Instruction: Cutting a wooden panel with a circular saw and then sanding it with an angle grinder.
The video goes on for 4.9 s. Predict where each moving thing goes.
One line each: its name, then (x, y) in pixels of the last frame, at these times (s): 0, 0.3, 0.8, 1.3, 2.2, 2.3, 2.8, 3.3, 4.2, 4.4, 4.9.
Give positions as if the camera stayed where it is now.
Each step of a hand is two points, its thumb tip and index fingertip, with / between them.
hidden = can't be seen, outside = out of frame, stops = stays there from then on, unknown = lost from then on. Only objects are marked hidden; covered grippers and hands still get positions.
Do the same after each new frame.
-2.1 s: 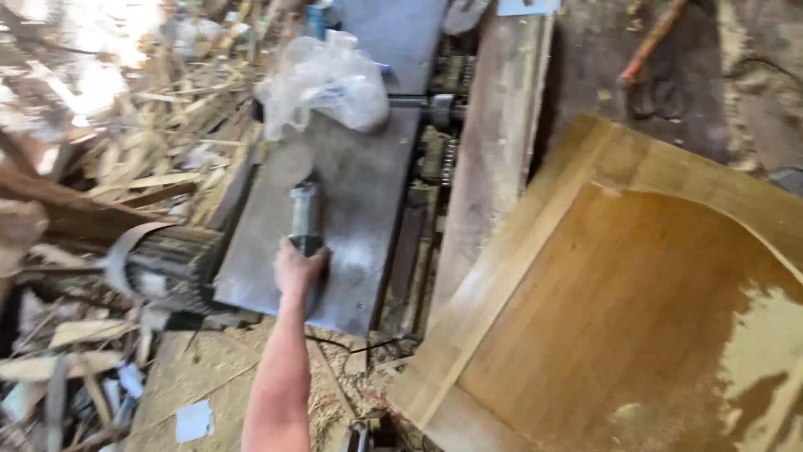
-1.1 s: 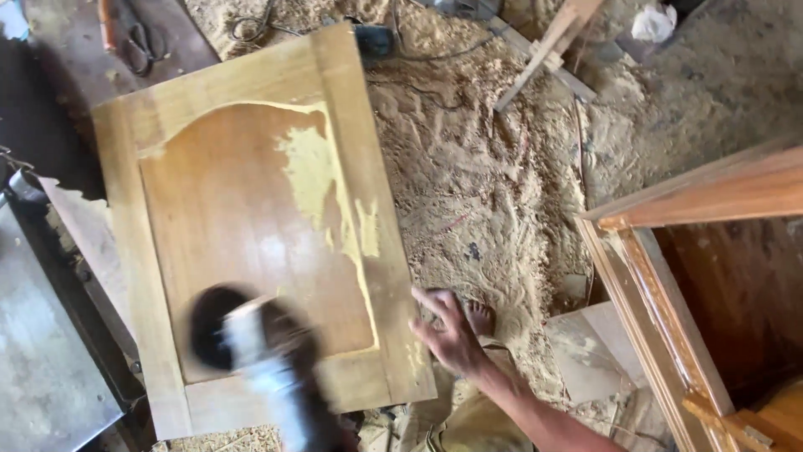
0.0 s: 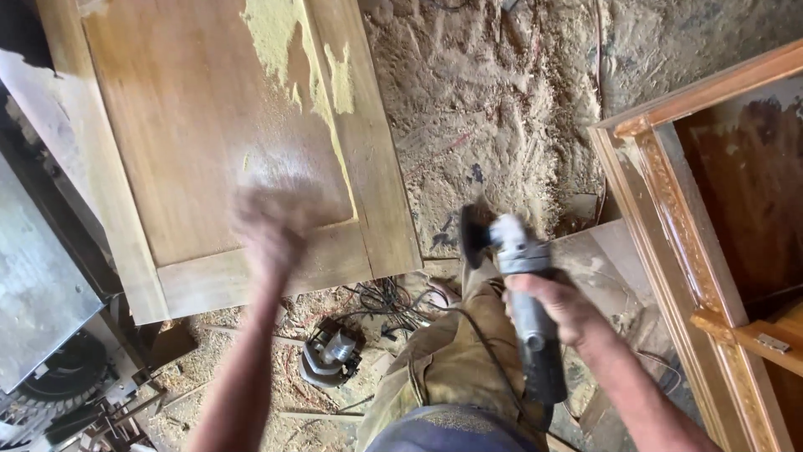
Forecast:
grey angle grinder with sanding disc: (527, 308) (491, 311) (485, 316) (484, 289) (467, 216) (465, 206) (454, 177) (465, 232) (485, 318) (485, 322) (481, 300)
left hand: (331, 238)/(326, 206) (278, 180)/(232, 158) (267, 178)/(226, 149) (272, 174)/(229, 146) (280, 133)/(245, 115) (282, 136)/(245, 116) (288, 145)/(244, 115) (277, 135)/(244, 113) (286, 140)/(238, 113) stops
right hand: (503, 277)/(504, 284) (465, 283)/(466, 295) (473, 297)/(467, 301) (470, 269)/(464, 275) (450, 196)/(449, 208) (448, 186)/(447, 198) (438, 161)/(436, 168) (449, 217)/(445, 221) (470, 301)/(465, 305) (469, 305)/(465, 309) (465, 285)/(461, 290)

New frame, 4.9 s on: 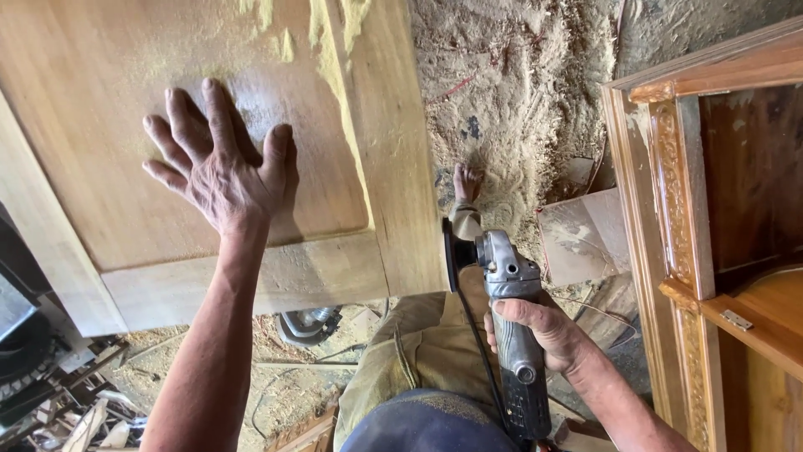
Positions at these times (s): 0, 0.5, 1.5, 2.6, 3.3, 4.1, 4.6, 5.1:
grey angle grinder with sanding disc: (516, 326) (513, 274) (503, 124) (508, 101) (512, 113) (509, 170) (509, 271) (517, 344)
left hand: (285, 127)/(209, 78) (290, 127)/(212, 77) (300, 125)/(226, 74) (282, 123)/(205, 65) (286, 127)/(214, 73) (286, 129)/(225, 83) (285, 119)/(216, 72) (289, 131)/(221, 87)
right hand: (500, 311)/(490, 309) (497, 260)/(486, 257) (469, 104)/(467, 120) (489, 77)/(476, 77) (496, 92)/(480, 98) (490, 150)/(477, 158) (495, 259)/(478, 248) (503, 335)/(490, 330)

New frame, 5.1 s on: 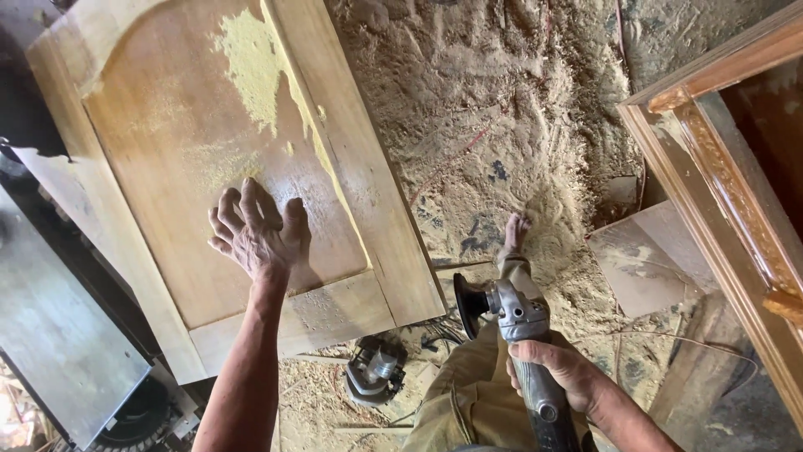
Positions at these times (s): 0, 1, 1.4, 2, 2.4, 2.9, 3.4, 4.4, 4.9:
grey angle grinder with sanding disc: (532, 364) (465, 209) (451, 155) (427, 101) (435, 89) (431, 82) (436, 91) (502, 259) (509, 315)
left hand: (295, 203)/(253, 182) (279, 97)/(234, 90) (285, 107)/(247, 90) (290, 109)/(250, 88) (283, 99)/(232, 72) (286, 102)/(237, 77) (289, 104)/(241, 80) (270, 93)/(243, 79) (275, 99)/(239, 80)
right hand: (513, 354)/(507, 353) (443, 195)/(441, 204) (427, 145)/(426, 157) (404, 88)/(398, 100) (414, 75)/(418, 89) (411, 73)/(414, 83) (417, 81)/(416, 92) (482, 246)/(476, 252) (491, 304)/(489, 308)

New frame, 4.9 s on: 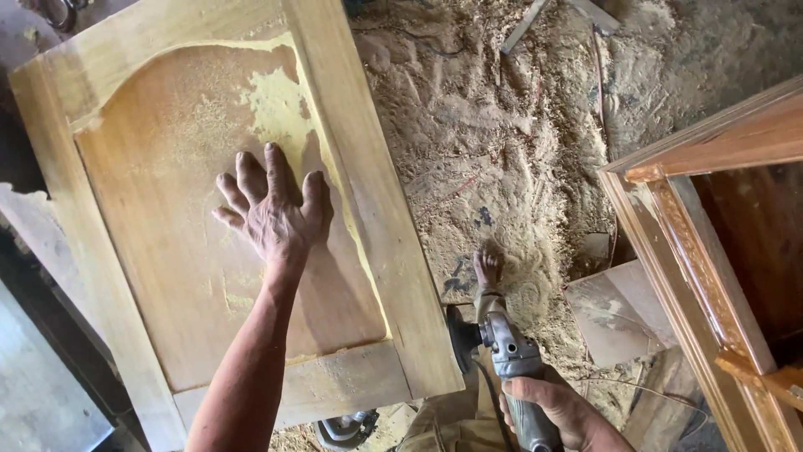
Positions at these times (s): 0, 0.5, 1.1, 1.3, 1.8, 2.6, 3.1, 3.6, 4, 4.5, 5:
grey angle grinder with sanding disc: (523, 399) (503, 323) (479, 234) (472, 203) (431, 95) (480, 211) (463, 176) (451, 126) (455, 116) (445, 86) (430, 44)
left hand: (313, 177)/(270, 147) (317, 169)/(274, 144) (321, 174)/(279, 148) (321, 172)/(277, 146) (323, 173)/(277, 137) (293, 97)/(260, 81) outside outside outside stops
right hand: (507, 388)/(501, 388) (482, 306)/(474, 313) (458, 217)/(452, 226) (449, 187)/(439, 195) (403, 66)/(403, 85) (459, 189)/(453, 196) (442, 159)/(438, 172) (430, 111)/(426, 130) (437, 99)/(433, 121) (424, 67)/(424, 85) (408, 27)/(410, 46)

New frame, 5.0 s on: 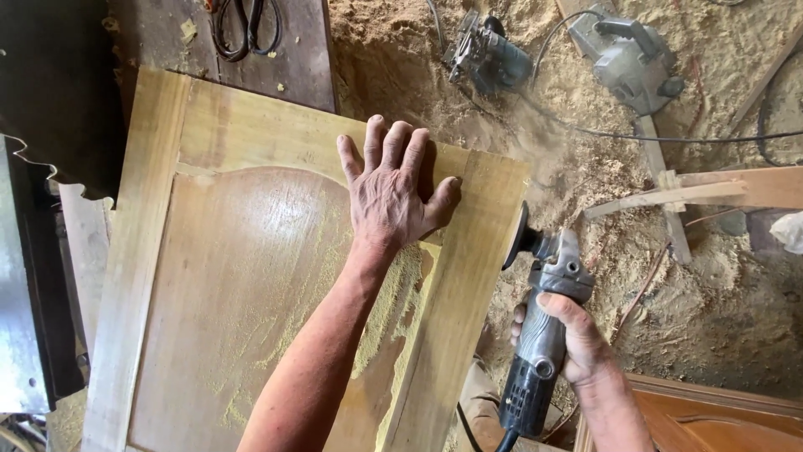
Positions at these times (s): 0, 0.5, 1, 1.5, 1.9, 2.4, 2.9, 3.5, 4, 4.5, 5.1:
grey angle grinder with sanding disc: (547, 326) (561, 282) (532, 379) (518, 435) (533, 388) (542, 360) (547, 339) (553, 310) (567, 273) (555, 302) (516, 427)
right hand: (540, 305)/(527, 293) (555, 261)/(543, 254) (525, 363)/(518, 336) (511, 413)/(498, 403) (526, 370)/(516, 345) (536, 337)/(522, 323) (542, 317)/(528, 302) (548, 289)/(536, 275) (561, 254)/(548, 240) (549, 286)/(536, 267) (505, 410)/(490, 359)

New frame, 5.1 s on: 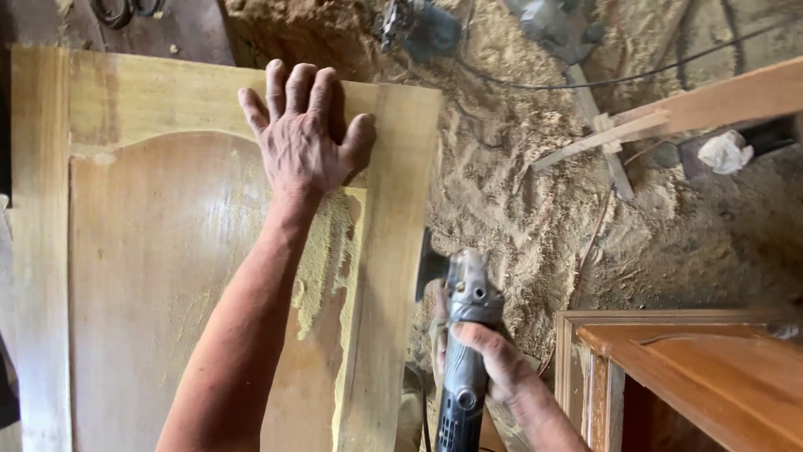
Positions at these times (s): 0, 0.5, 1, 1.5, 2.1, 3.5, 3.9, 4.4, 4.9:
grey angle grinder with sanding disc: (467, 352) (455, 423) outside (444, 449) (466, 338) (490, 220) (480, 271) (461, 397) outside
left hand: (367, 120)/(332, 71) (362, 260)/(330, 199) (360, 312)/(316, 245) (366, 310)/(350, 255) (366, 304)/(360, 258) (369, 300)/(362, 257) (368, 301)/(361, 257) (370, 299)/(364, 253) (371, 310)/(357, 250)
right hand: (452, 336)/(438, 296) (442, 404)/(434, 394) outside (430, 428)/(421, 414) (453, 319)/(445, 302) (477, 205)/(470, 192) (468, 252)/(462, 236) (445, 363)/(440, 352) outside

